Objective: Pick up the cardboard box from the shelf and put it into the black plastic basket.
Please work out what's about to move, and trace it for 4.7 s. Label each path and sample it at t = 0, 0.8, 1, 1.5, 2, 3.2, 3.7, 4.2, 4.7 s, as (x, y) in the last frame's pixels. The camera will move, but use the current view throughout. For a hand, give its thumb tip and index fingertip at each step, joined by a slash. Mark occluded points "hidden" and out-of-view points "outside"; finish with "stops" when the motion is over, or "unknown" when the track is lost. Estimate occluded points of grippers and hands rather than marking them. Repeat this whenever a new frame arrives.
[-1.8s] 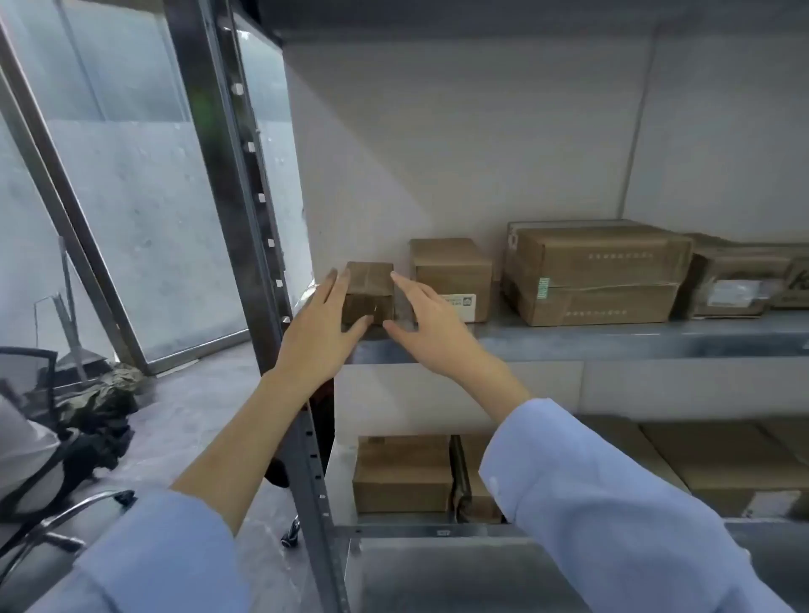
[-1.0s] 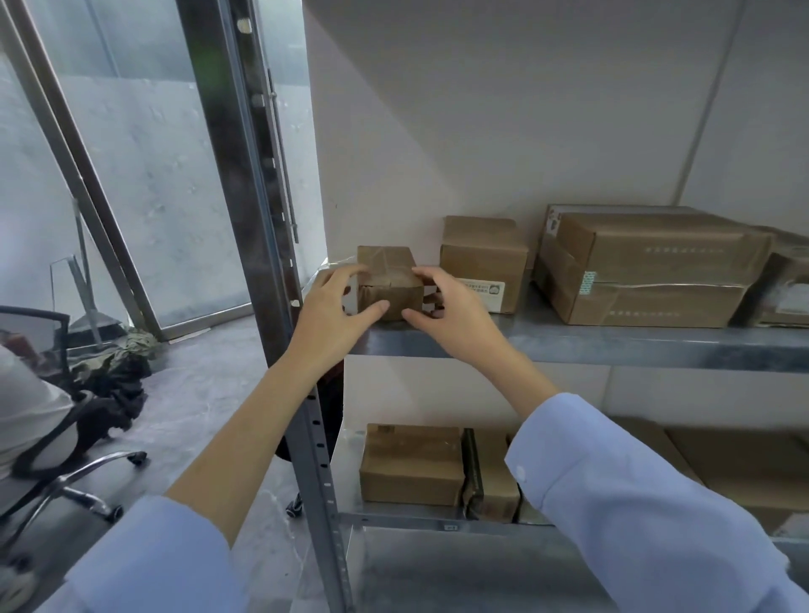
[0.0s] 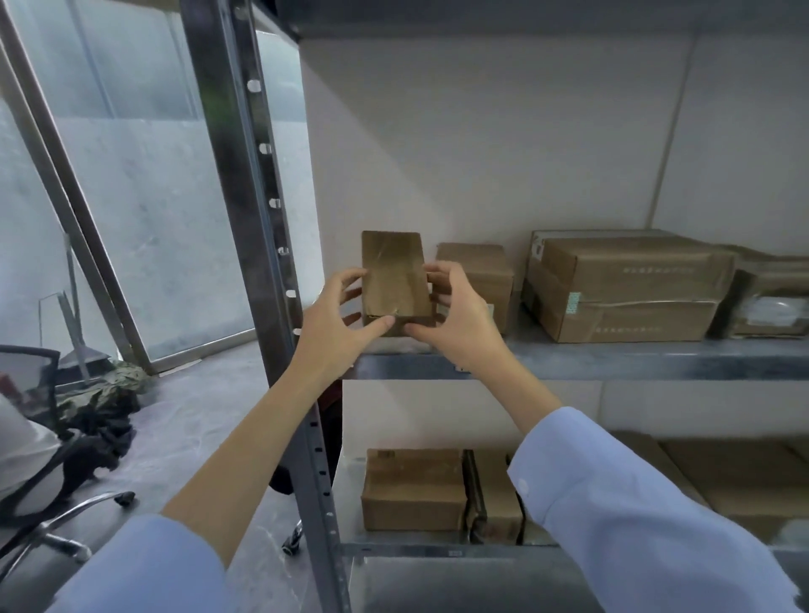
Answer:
small cardboard box with white shipping label: (396, 281) (406, 285) (399, 286) (403, 278) (408, 288) (383, 310) (383, 313) (391, 317) (391, 317)
left hand: (396, 315)/(369, 272) (411, 342)/(369, 265) (404, 338)/(367, 267) (401, 331)/(366, 269) (401, 330)/(370, 275) (379, 332)/(360, 291) (378, 330)/(362, 293) (385, 324)/(365, 279) (422, 311)/(399, 258)
right hand: (400, 326)/(419, 267) (405, 350)/(444, 264) (405, 343)/(435, 263) (407, 331)/(436, 261) (408, 330)/(435, 266) (393, 329)/(404, 296) (393, 327)/(405, 299) (409, 314)/(425, 272) (475, 303)/(499, 250)

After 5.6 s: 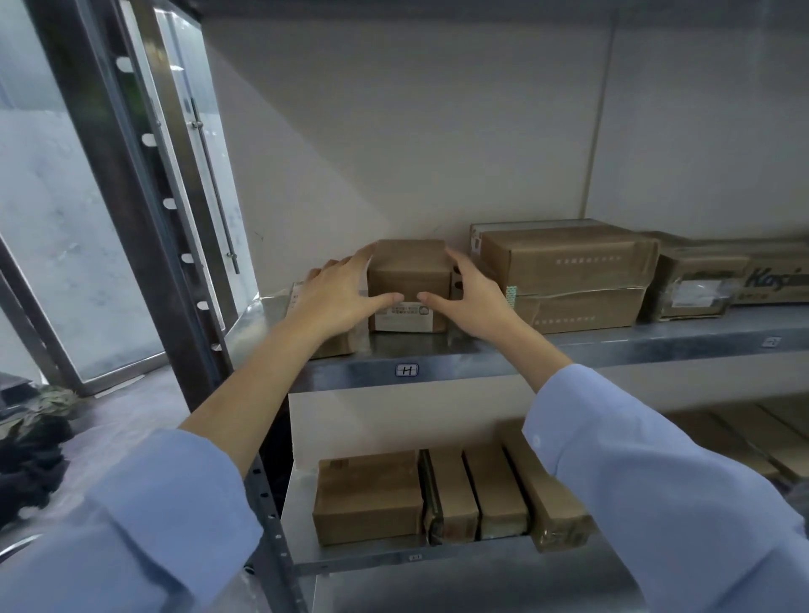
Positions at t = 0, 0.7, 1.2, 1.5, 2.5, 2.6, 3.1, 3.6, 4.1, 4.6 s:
medium cardboard box with handwritten number: (411, 286) (407, 261) (422, 264) (424, 279) (432, 282) (431, 282) (424, 277) (439, 286) (425, 291) (430, 299)
left hand: (402, 290)/(375, 239) (395, 285)/(375, 232) (413, 297)/(388, 236) (416, 307)/(393, 259) (418, 326)/(378, 261) (415, 326)/(378, 267) (419, 322)/(374, 256) (422, 327)/(382, 271) (416, 325)/(369, 267) (419, 331)/(370, 266)
right hand: (419, 292)/(449, 246) (418, 287)/(441, 234) (437, 303)/(459, 245) (442, 310)/(466, 264) (451, 309)/(490, 236) (449, 312)/(485, 242) (450, 300)/(478, 246) (460, 325)/(494, 246) (449, 332)/(475, 261) (448, 338)/(476, 261)

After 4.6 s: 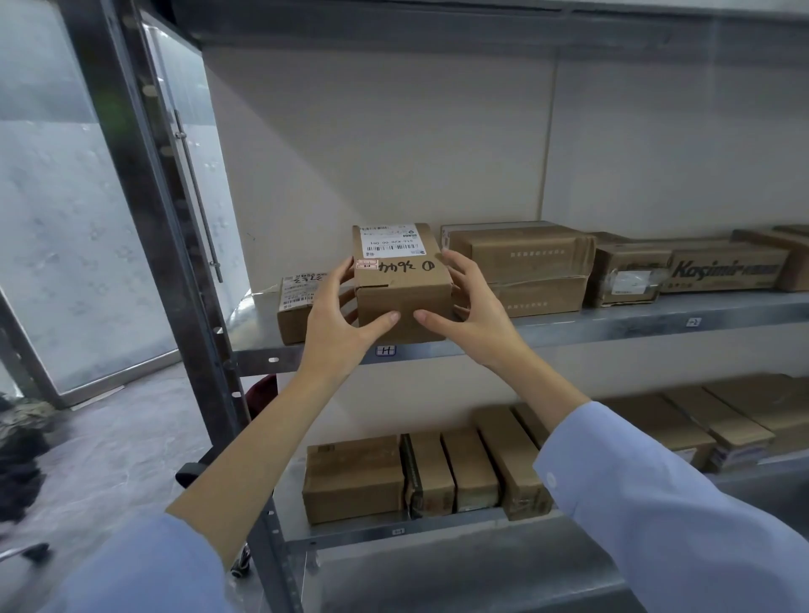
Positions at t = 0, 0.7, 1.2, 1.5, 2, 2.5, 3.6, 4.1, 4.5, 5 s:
medium cardboard box with handwritten number: (402, 283) (396, 290) (385, 288) stops
left hand: (394, 310)/(352, 257) (389, 311)/(353, 264) (377, 306)/(345, 264) (377, 303)/(347, 263) (369, 303)/(344, 262) (378, 290)/(356, 247) (509, 263)/(468, 226) (506, 259)/(465, 221) (504, 263)/(465, 233) (507, 263)/(472, 226)
right hand: (418, 315)/(441, 252) (408, 310)/(421, 260) (396, 299)/(409, 257) (395, 297)/(409, 257) (402, 288)/(421, 247) (412, 289)/(431, 240) (581, 256)/(596, 209) (562, 254)/(575, 211) (560, 256)/(566, 224) (569, 261)/(577, 224)

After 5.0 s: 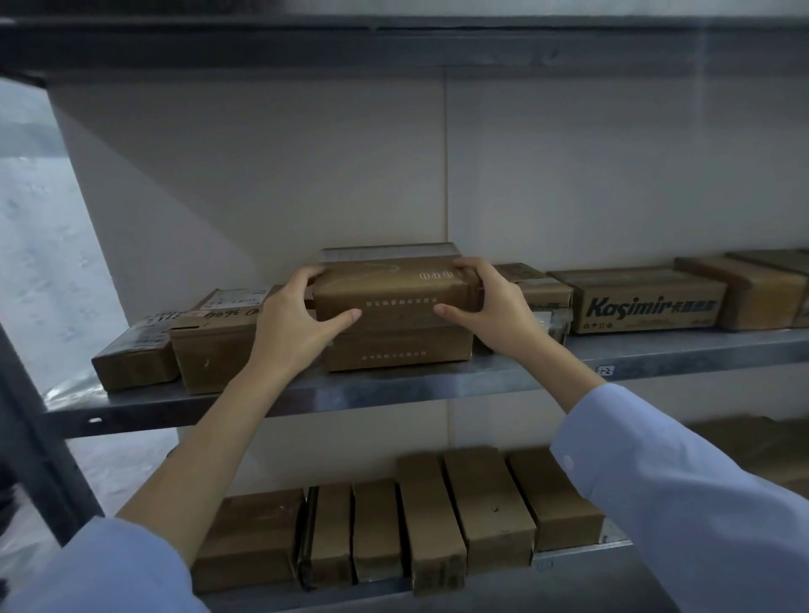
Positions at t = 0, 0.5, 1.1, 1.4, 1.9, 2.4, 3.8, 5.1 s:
large cardboard box with blue sticky note: (393, 307) (399, 300) (396, 290) (396, 289) (395, 301) (396, 290) (398, 302) (371, 286)
left hand: (359, 309)/(326, 267) (356, 307)/(320, 259) (356, 332)/(312, 265) (352, 337)/(313, 267) (355, 342)/(322, 286) (355, 336)/(318, 275) (359, 346)/(315, 288) (327, 309)/(288, 253)
right hand: (435, 306)/(453, 261) (442, 304)/(471, 253) (440, 317)/(471, 258) (444, 318)/(474, 260) (442, 318)/(474, 273) (443, 314)/(473, 263) (444, 329)/(473, 274) (465, 313)/(466, 264)

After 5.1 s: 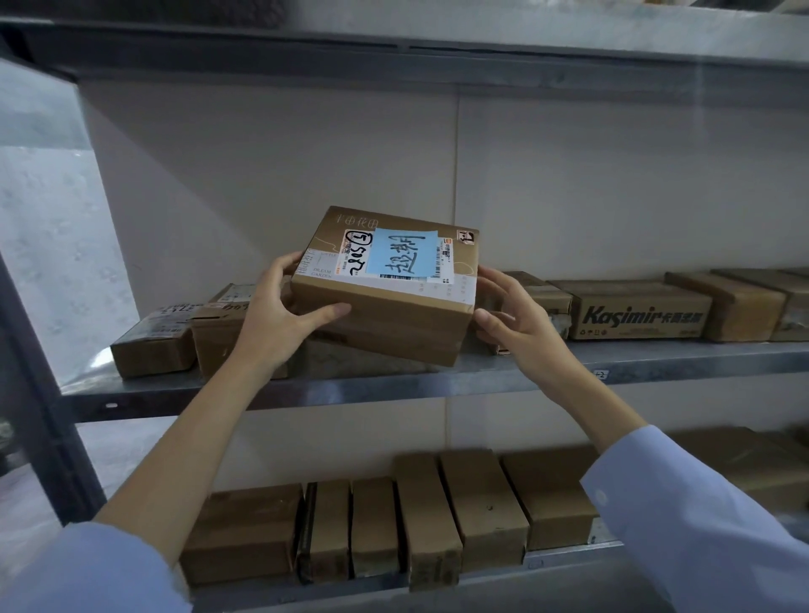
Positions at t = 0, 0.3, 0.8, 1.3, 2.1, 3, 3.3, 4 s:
large cardboard box with blue sticky note: (387, 284) (392, 286) (412, 281) (422, 284) (408, 275) (663, 267) outside hidden
left hand: (347, 304)/(311, 250) (338, 303)/(316, 245) (355, 290)/(327, 229) (375, 300)/(342, 227) (365, 307)/(348, 251) (631, 380)/(579, 249) outside unknown
right hand: (475, 313)/(476, 268) (460, 337)/(490, 261) (478, 335)/(506, 284) (480, 352)/(497, 281) (456, 343)/(479, 268) (687, 378)/(760, 275) outside unknown

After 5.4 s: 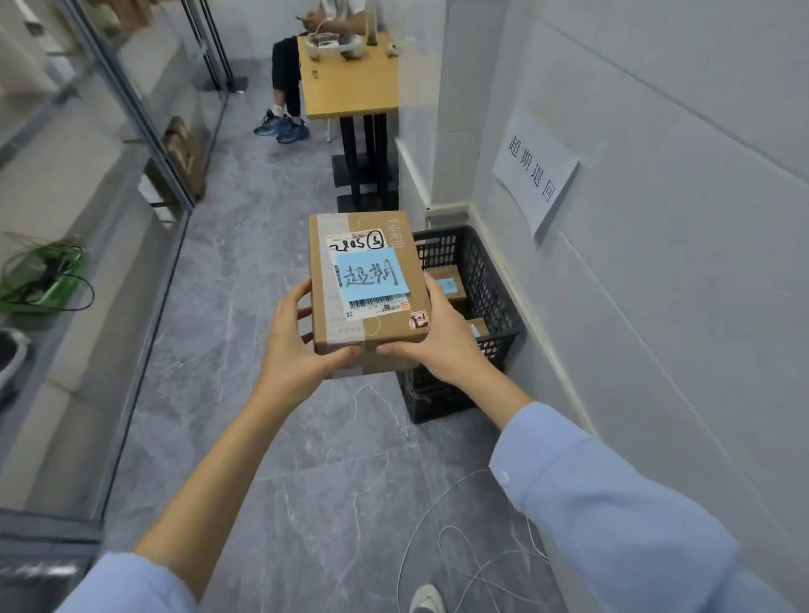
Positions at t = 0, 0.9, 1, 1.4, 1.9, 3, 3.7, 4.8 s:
large cardboard box with blue sticky note: (368, 289) (372, 259) (375, 258) (384, 257) (384, 228) (395, 167) (436, 227) (416, 285)
left hand: (366, 339)/(317, 274) (372, 297)/(329, 241) (374, 296)/(331, 241) (383, 294)/(342, 239) (382, 257)/(346, 211) (392, 185)/(366, 156) (393, 216)/(379, 202) (384, 264)/(374, 252)
right hand: (375, 348)/(411, 270) (384, 304)/(411, 245) (386, 304)/(413, 245) (394, 301)/(421, 243) (391, 266)/(417, 220) (402, 193)/(417, 164) (445, 248)/(456, 226) (430, 295)/(438, 272)

